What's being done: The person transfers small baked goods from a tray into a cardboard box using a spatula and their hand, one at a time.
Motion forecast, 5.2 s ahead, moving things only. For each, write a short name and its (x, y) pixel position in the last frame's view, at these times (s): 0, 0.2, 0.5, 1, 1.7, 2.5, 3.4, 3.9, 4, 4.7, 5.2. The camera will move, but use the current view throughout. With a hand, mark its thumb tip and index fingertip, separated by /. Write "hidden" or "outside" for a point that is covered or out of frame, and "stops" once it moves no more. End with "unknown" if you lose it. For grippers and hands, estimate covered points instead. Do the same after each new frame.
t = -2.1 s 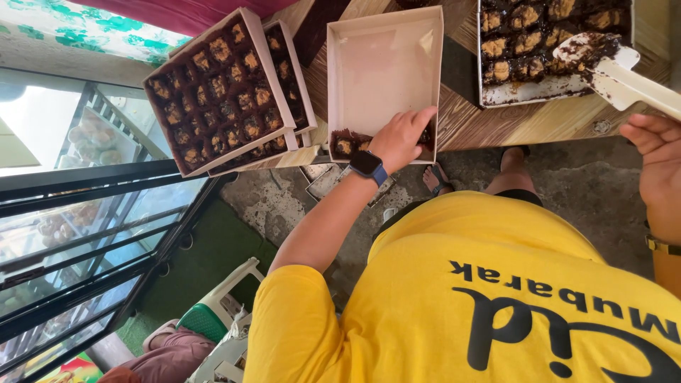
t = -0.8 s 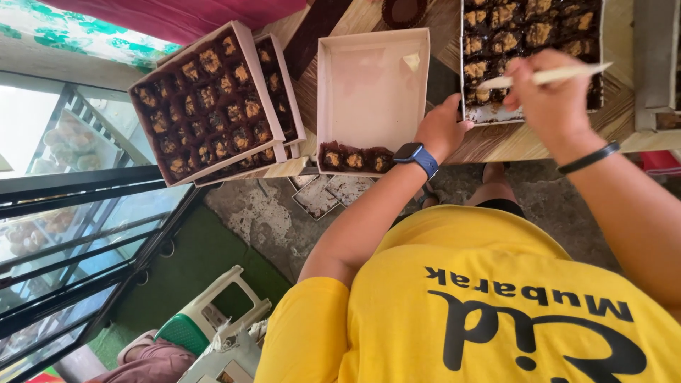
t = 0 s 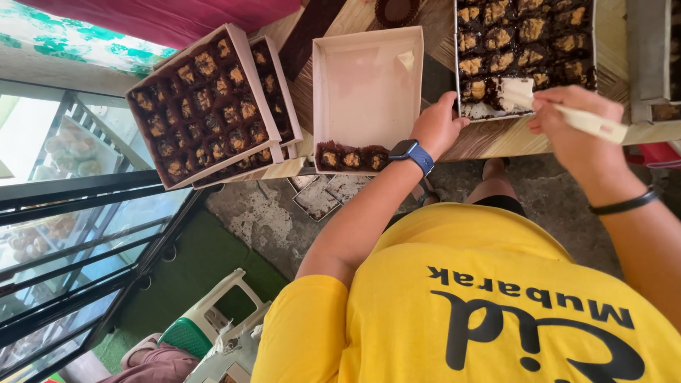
white plastic spatula: (559, 109) (565, 100) (560, 115) (551, 120) (599, 114) (594, 96) (575, 112) (596, 99) (609, 97) (597, 90) (594, 107)
nut-topped brownie square: (475, 90) (475, 90) (475, 90) (479, 83) (516, 72) (500, 57) (471, 72) (457, 66) (445, 68) (374, 113) (335, 138)
brown paper liner: hidden hidden hidden hidden (396, 11) (468, 34) (461, 70) (456, 67) (445, 67) (372, 113) (333, 138)
left hand: (467, 119)/(456, 97) (467, 119)/(456, 96) (467, 120)/(453, 83) (462, 114)/(483, 82) (387, 14)/(373, 5) (449, 39)/(455, 8) (464, 94)/(455, 66) (450, 95)/(440, 57) (438, 88)/(432, 61) (370, 98)/(359, 90) (393, 109)/(376, 97)
right hand: (540, 105)/(534, 103) (547, 94)/(543, 94) (558, 102)/(546, 104) (560, 110)/(549, 110) (612, 104)/(595, 104) (608, 87)/(590, 85) (566, 97)/(558, 96) (612, 94)/(596, 92) (630, 94)/(616, 90) (640, 105)/(622, 95) (605, 105)/(598, 99)

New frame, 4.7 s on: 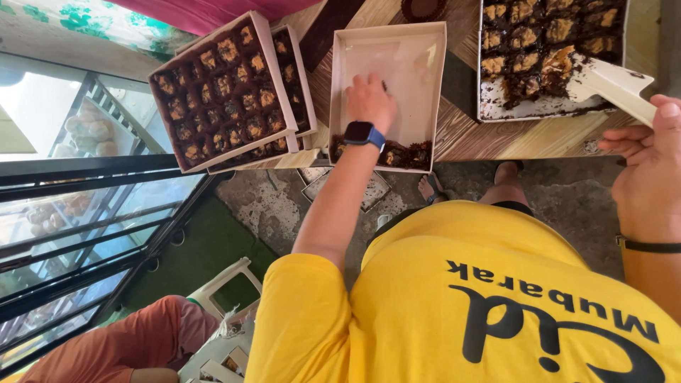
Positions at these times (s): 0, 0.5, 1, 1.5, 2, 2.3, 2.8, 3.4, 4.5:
white plastic spatula: (623, 94) (618, 111) (625, 104) (624, 99) (591, 119) (600, 119) (636, 121) (651, 112) (622, 93)
nut-topped brownie square: (390, 109) (349, 132) stops
brown paper liner: (388, 108) (347, 132) stops
nut-topped brownie square: (520, 88) (520, 88) (523, 91) (515, 93) (503, 94) (514, 96) (539, 76) (546, 72) (512, 83)
brown paper liner: hidden hidden hidden hidden hidden hidden (420, 5) (420, 3) (506, 78)
left hand: (387, 92)/(377, 84) (410, 104)/(394, 92) (483, 118)/(470, 81) (482, 121)/(468, 80) (480, 115)/(487, 86) (474, 105)/(507, 87) outside outside (497, 105)/(502, 66)
right hand: (668, 110)/(649, 100) (630, 109)/(624, 103) (601, 96)/(599, 96) (631, 85)/(626, 88) (578, 109)/(571, 109) (602, 109)/(590, 110) (650, 110)/(634, 109) (667, 103)/(646, 101) (638, 75)/(626, 79)

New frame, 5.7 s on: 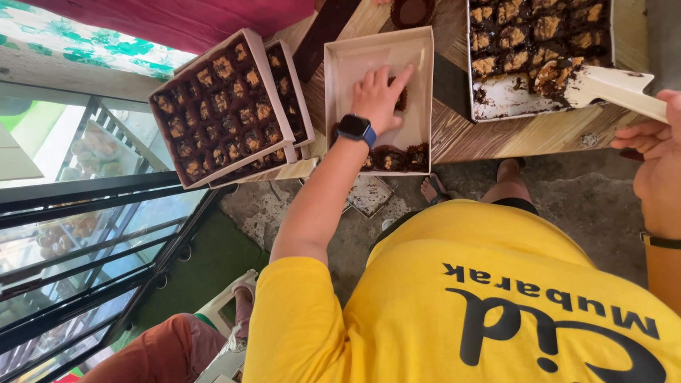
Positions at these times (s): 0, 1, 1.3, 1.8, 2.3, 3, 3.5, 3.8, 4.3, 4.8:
white plastic spatula: (623, 93) (555, 167) (574, 173) (631, 124) (666, 110) (655, 95) (657, 83) (632, 105) (624, 115) (619, 110)
nut-topped brownie square: (399, 99) (371, 141) stops
brown paper liner: (399, 99) (372, 140) stops
nut-topped brownie square: (545, 59) (545, 59) (545, 59) (545, 59) (545, 59) (545, 59) (545, 59) (534, 89) (536, 83) (550, 64)
brown paper liner: hidden hidden hidden hidden hidden hidden hidden hidden (417, 6) (406, 16)
left hand: (399, 120)/(410, 66) (481, 122)/(476, 63) (481, 124)/(467, 53) (481, 122)/(470, 57) (479, 122)/(468, 58) (479, 122)/(469, 59) (477, 123)/(467, 61) (478, 122)/(468, 60) (408, 8)/(412, 7) (388, 15)/(382, 13)
right hand: (666, 105)/(653, 93) (546, 170)/(540, 156) (564, 183)/(556, 173) (653, 124)/(647, 124) outside (625, 95)/(626, 91) (676, 72)/(665, 73) (611, 97)/(606, 95) (622, 107)/(615, 105) (628, 105)/(619, 102)

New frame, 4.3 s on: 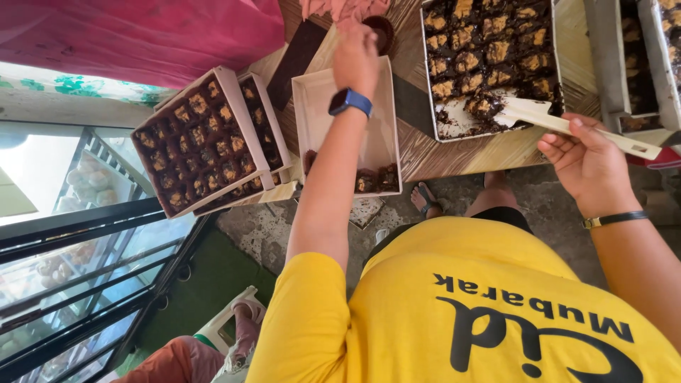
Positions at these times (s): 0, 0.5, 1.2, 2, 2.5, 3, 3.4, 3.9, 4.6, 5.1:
white plastic spatula: (575, 128) (568, 124) (582, 114) (580, 116) (591, 98) (587, 105) (579, 109) (608, 101) (587, 120) (614, 110)
nut-topped brownie square: (482, 106) (485, 95) (481, 81) (475, 96) (422, 91) (357, 113) (370, 126) (367, 142) (364, 164) (364, 164)
brown paper liner: (377, 34) (371, 41) (467, 71) (471, 91) (422, 89) (358, 112) (371, 125) (368, 141) (364, 162) (364, 162)
left hand: (368, 37)/(372, 35) (354, 41)/(348, 40) (450, 87)/(459, 48) (466, 115)/(463, 78) (426, 108)/(410, 76) (377, 129)/(342, 93) (362, 133)/(370, 119) (386, 142)/(386, 118) (447, 127)/(428, 90) (447, 126)/(427, 89)
right hand: (572, 120)/(566, 118) (576, 118)/(568, 116) (586, 105)/(575, 102) (564, 99)/(557, 103) (638, 108)/(626, 96) (638, 125)/(627, 110) (631, 136)/(615, 109) (630, 116)/(629, 108) (570, 110)/(566, 114) (596, 106)/(591, 96)

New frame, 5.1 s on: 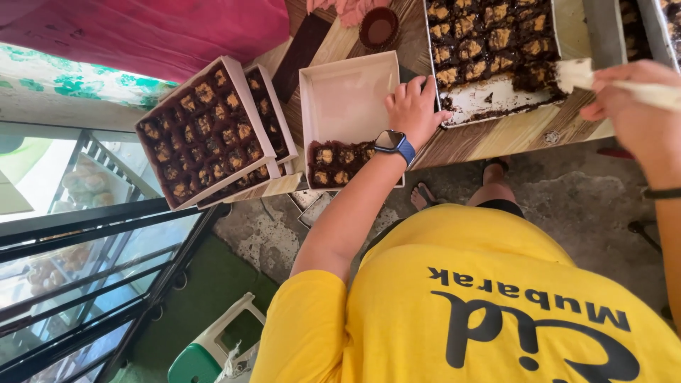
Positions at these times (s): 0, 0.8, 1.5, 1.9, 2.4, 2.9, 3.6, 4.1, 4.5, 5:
white plastic spatula: (617, 87) (592, 85) (550, 104) (563, 103) (589, 91) (584, 86) (574, 77) (557, 84) (551, 88) (558, 65)
nut-topped brownie square: (535, 77) (497, 92) (465, 94) (473, 79) (488, 68) (483, 67) (468, 70) (457, 79) (455, 72) (423, 66)
brown paper liner: hidden hidden (378, 27) (378, 27) (377, 33) (384, 28) (458, 80) (452, 84) (452, 77) (422, 65)
left hand: (450, 115)/(431, 79) (449, 116)/(430, 81) (442, 111)/(452, 93) (421, 64)/(434, 48) (364, 34)/(355, 33) (369, 27)/(361, 24) (453, 95)/(460, 53) (450, 105)/(448, 67) (447, 99)/(441, 65) (423, 92)/(412, 55)
right hand: (599, 83)/(593, 75) (605, 76)/(601, 73) (541, 98)/(537, 97) (567, 95)/(559, 93) (593, 85)/(583, 83) (590, 80)/(578, 77) (579, 71)/(566, 71) (539, 75)/(532, 74) (535, 73)/(531, 75) (602, 71)/(585, 62)

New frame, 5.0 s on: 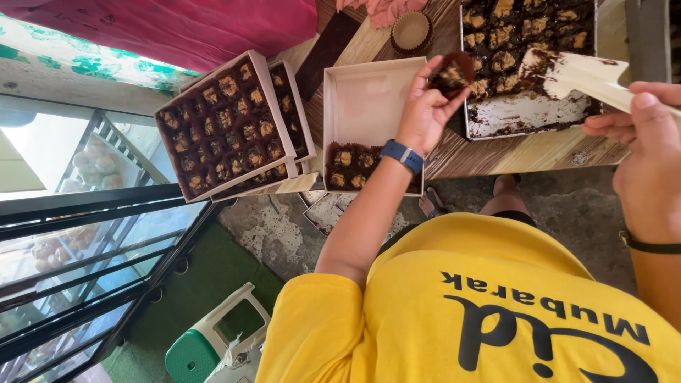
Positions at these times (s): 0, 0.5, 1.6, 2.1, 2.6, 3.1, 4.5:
white plastic spatula: (601, 87) (601, 99) (587, 102) (590, 105) (582, 104) (538, 107) (560, 106)
nut-topped brownie square: (452, 74) (377, 101) (413, 147) (411, 142) hidden hidden hidden
brown paper liner: (452, 73) (378, 100) (414, 147) (412, 141) hidden hidden hidden
left hand: (450, 101)/(442, 62) (390, 121)/(368, 86) (403, 147)/(428, 106) (404, 207)/(427, 140) (443, 189)/(436, 117) (475, 156)/(461, 113) (476, 133)/(457, 127)
right hand: (649, 98)/(630, 87) (647, 112)/(638, 104) (638, 128)/(630, 103) (635, 127)/(630, 106) (613, 105)/(602, 98) (516, 104)/(510, 98) (554, 95)/(542, 94)

